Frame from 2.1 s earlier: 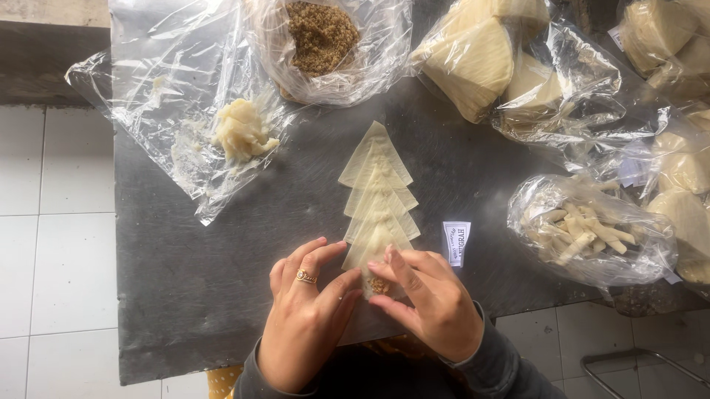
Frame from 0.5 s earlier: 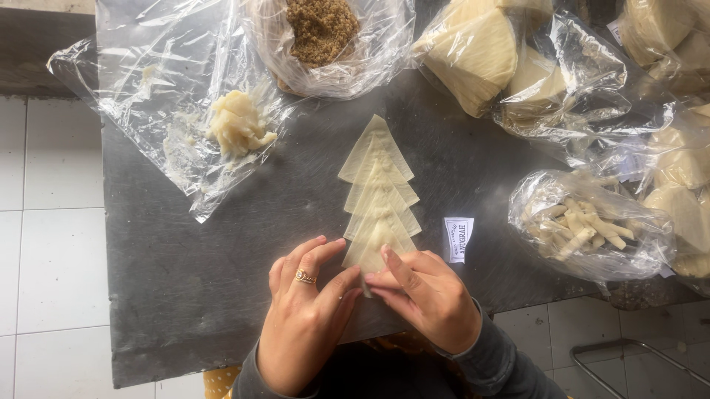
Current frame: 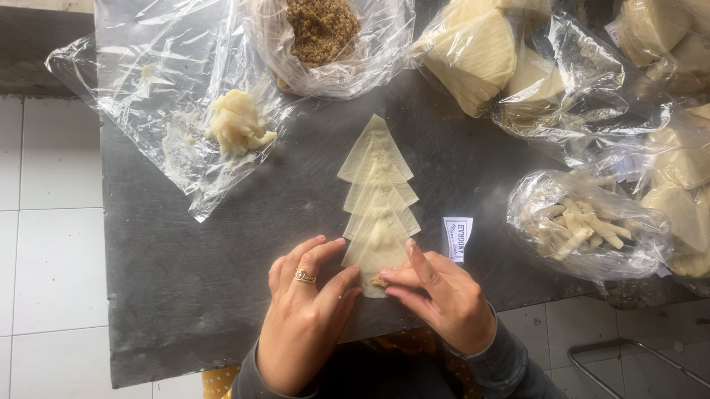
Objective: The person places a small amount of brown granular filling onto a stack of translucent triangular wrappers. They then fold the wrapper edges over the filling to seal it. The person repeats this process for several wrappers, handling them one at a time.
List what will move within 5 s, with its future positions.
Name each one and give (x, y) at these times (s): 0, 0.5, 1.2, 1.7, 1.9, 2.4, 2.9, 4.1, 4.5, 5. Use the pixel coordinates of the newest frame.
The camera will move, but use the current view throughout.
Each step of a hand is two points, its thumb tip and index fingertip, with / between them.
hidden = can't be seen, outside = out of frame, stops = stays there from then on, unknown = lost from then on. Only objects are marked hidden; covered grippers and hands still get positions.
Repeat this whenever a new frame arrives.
translucent triangular wrapper with brown filling: (376, 273) (384, 271) (385, 271) (385, 271) (385, 271) (386, 267) (385, 264) (384, 257) stops
left hand: (356, 294)/(355, 269) (355, 293)/(350, 277) (359, 286)/(346, 284) (365, 290)/(356, 287) (364, 289)/(355, 285) (363, 285)/(354, 284) (371, 285)/(365, 279) (376, 297)/(382, 275) (366, 298)/(379, 281) (369, 287)/(374, 277)
right hand: (389, 293)/(410, 237) (406, 286)/(433, 236) (415, 284)/(433, 238) (406, 280)/(420, 250) (412, 277)/(427, 248) (408, 283)/(439, 239) (407, 279)/(456, 237) (394, 287)/(410, 248) (401, 288)/(413, 239) (394, 299)/(407, 238)

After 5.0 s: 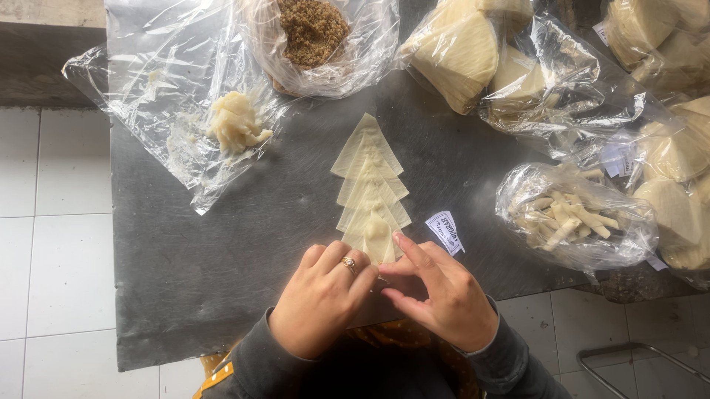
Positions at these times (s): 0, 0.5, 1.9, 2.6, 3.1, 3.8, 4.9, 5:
right hand: (388, 291)/(397, 231) (393, 279)/(382, 231) (390, 272)/(388, 221) (385, 273)/(382, 247) (389, 267)/(385, 224) (385, 270)/(387, 253) (386, 265)/(395, 251) (386, 266)/(394, 243)

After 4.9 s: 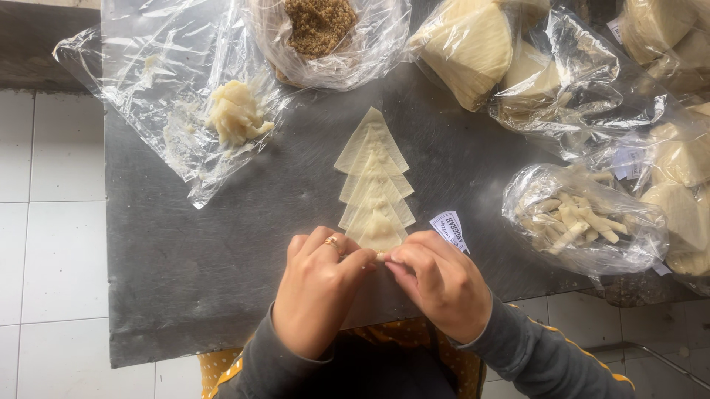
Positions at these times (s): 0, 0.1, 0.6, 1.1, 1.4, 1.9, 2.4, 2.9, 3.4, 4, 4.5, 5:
translucent triangular wrapper with brown filling: (380, 247) (378, 246) (383, 244) (381, 238) (379, 235) (383, 233) (380, 232) (377, 229) (381, 228) (380, 228) (374, 221) (376, 219)
left hand: (364, 266)/(372, 261) (363, 264)/(371, 260) (368, 263)/(368, 263) (367, 256)/(373, 253) (368, 254)/(375, 248) (367, 253)/(372, 250) (359, 245)/(369, 241) (360, 243)/(369, 238) (359, 241)/(367, 238) (355, 237)/(368, 234) (355, 235)/(366, 225) (349, 233)/(367, 218)
right hand: (388, 262)/(400, 248) (389, 264)/(399, 241) (394, 255)/(412, 227) (388, 255)/(398, 237) (389, 250)/(395, 221) (397, 251)/(405, 242) (394, 241)/(407, 223) (392, 244)/(396, 232) (404, 251)/(402, 241) (407, 250)/(408, 236) (407, 250)/(396, 234) (400, 241)/(401, 231)

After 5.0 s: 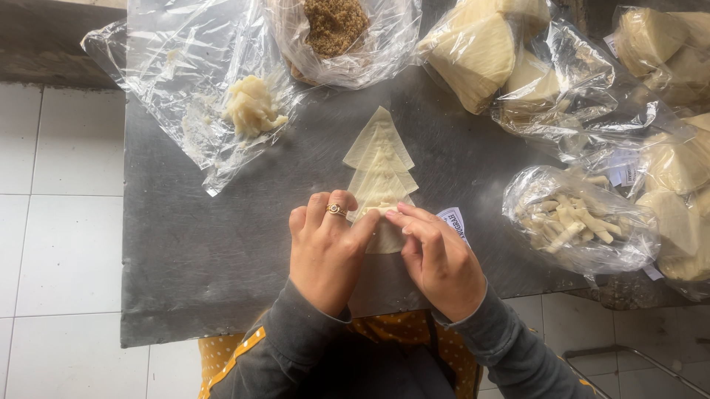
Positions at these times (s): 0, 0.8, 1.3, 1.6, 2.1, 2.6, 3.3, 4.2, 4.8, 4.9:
translucent triangular wrapper with brown filling: (383, 209) (372, 208) (368, 204) (368, 204) (366, 203) (369, 200) (375, 189) (426, 305) (456, 320) (457, 323)
left hand: (356, 222)/(374, 208) (356, 225)/(367, 208) (354, 225)/(368, 205) (353, 224)/(367, 203) (351, 224)/(365, 199) (347, 222)/(361, 192) (355, 222)/(347, 194) (422, 322)/(429, 301) (438, 334)/(454, 314) (448, 342)/(455, 309)
right hand: (404, 232)/(407, 220) (390, 214)/(409, 199) (392, 209)/(407, 196) (388, 211)/(401, 199) (385, 204)/(393, 186) (384, 207)/(398, 193) (394, 190)/(414, 163) (439, 302)/(435, 242) (450, 325)/(462, 261) (451, 327)/(471, 266)

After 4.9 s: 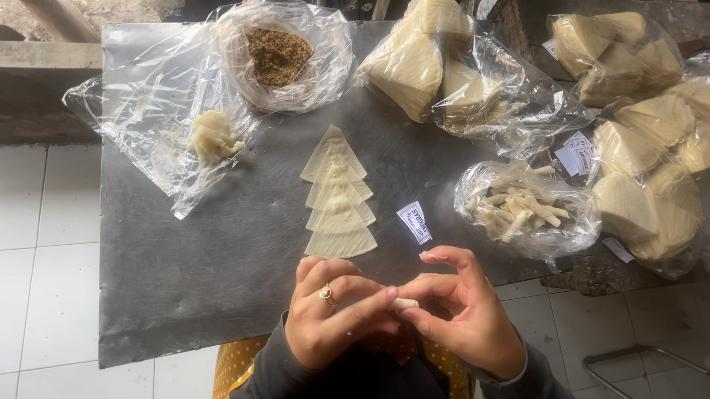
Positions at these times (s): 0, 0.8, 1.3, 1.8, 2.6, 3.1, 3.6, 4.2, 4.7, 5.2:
translucent triangular wrapper with brown filling: (404, 304) (441, 262) (513, 210) (510, 220) stops
left hand: (396, 321)/(393, 287) (393, 316)/(380, 273) (329, 261)/(335, 250) (306, 276)/(307, 292) (247, 320)/(199, 280) (180, 357)/(132, 349) (157, 329)/(156, 325) (244, 361)/(204, 300) outside/(181, 294) outside/(177, 323)
right hand: (410, 314)/(422, 254) (458, 273)/(498, 243) (524, 221)/(573, 196) (529, 232)/(575, 209) (452, 266)/(455, 251) (452, 264)/(462, 250) (455, 263)/(464, 253) outside outside outside/(167, 322)

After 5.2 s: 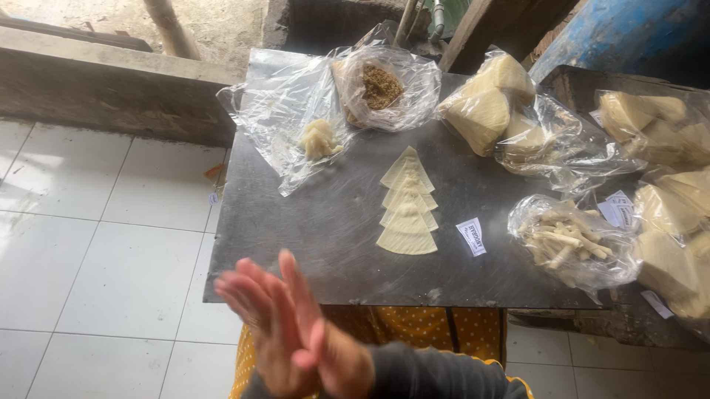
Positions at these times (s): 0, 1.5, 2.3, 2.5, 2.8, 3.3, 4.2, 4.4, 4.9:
left hand: (257, 330)/(280, 266) (425, 257)/(428, 221) (419, 285)/(402, 240) (395, 273)/(413, 272) (403, 286)/(422, 284) (322, 238)/(326, 232) (128, 300)/(117, 278) (161, 307)/(156, 291) (256, 303)/(257, 296)
right hand: (328, 312)/(304, 244) (483, 251)/(417, 214) (480, 351)/(439, 279) (434, 290)/(408, 273) (461, 327)/(413, 290) (410, 329)/(476, 279) (470, 279)/(508, 251) (499, 275)/(516, 250) (470, 256)/(514, 222)

